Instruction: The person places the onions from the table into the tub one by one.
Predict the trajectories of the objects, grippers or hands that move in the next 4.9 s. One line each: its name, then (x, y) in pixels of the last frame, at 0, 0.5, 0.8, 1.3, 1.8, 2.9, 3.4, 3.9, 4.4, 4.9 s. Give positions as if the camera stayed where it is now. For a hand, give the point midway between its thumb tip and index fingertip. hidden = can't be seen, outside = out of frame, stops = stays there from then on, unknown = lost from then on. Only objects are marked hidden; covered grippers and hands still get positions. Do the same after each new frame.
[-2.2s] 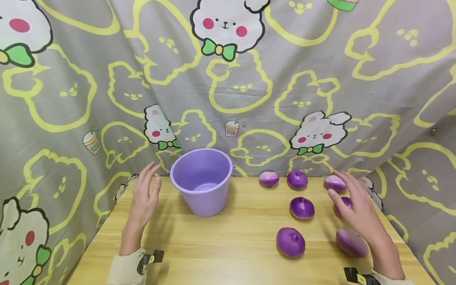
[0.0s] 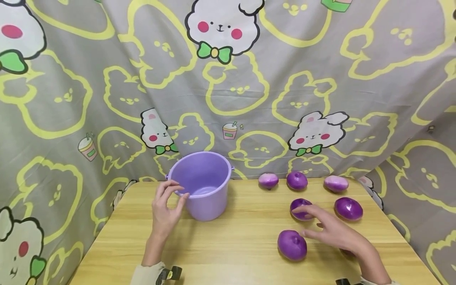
purple onion: (292, 245) (292, 245) (292, 245) (291, 244) (292, 244) (291, 244) (295, 238) (295, 228) (295, 220) (298, 209)
right hand: (299, 223) (295, 231) (292, 236) (287, 245) (287, 250) (286, 249) (290, 243) (290, 231) (291, 223) (296, 211)

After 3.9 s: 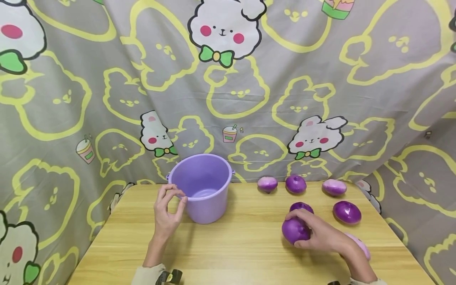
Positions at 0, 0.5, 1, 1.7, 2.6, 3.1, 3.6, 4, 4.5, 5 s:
purple onion: (296, 231) (296, 223) (299, 212) (295, 206) (290, 197) (288, 192) (282, 188) (279, 186) (274, 184) (268, 184)
right hand: (291, 235) (292, 226) (296, 214) (293, 207) (289, 197) (286, 193) (281, 189) (277, 187) (272, 185) (265, 184)

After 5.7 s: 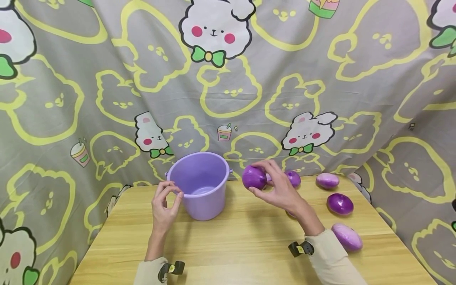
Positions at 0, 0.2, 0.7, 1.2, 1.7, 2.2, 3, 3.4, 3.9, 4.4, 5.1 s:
purple onion: (254, 178) (252, 178) (244, 176) (241, 175) (234, 172) (227, 169) (219, 167) (216, 168) (212, 171) (206, 190) (206, 190)
right hand: (251, 179) (248, 179) (241, 177) (237, 175) (230, 174) (223, 170) (215, 168) (212, 169) (209, 173) (210, 176) (211, 179)

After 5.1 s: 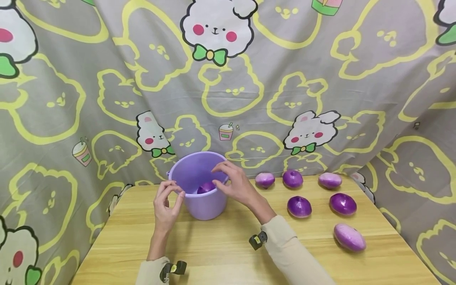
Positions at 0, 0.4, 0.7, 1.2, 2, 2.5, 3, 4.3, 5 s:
right hand: (212, 178) (216, 177) (221, 177) (228, 182) (249, 188) (261, 185) (271, 183) (293, 188) (293, 196)

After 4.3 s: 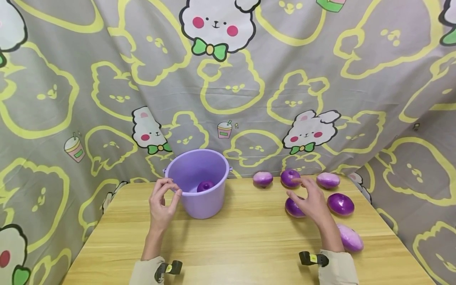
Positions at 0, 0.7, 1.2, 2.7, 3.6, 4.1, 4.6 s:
dark purple onion: (296, 207) (296, 207) (296, 206) (296, 204) (298, 197) (298, 194) (298, 191)
right hand: (292, 188) (292, 196) (290, 202) (290, 203) (293, 194) (294, 192) (293, 189)

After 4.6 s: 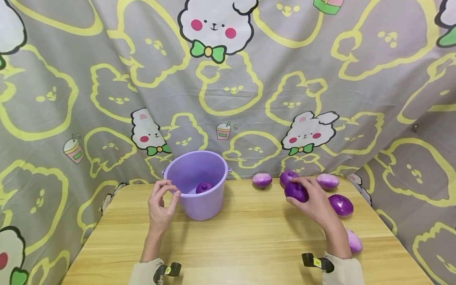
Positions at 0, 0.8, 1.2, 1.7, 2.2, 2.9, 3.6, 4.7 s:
dark purple onion: (296, 192) (295, 190) (292, 189) (287, 188) (284, 187) (277, 186) (271, 185) (261, 185)
right hand: (292, 190) (289, 188) (286, 187) (282, 186) (278, 187) (271, 186) (266, 186) (255, 186)

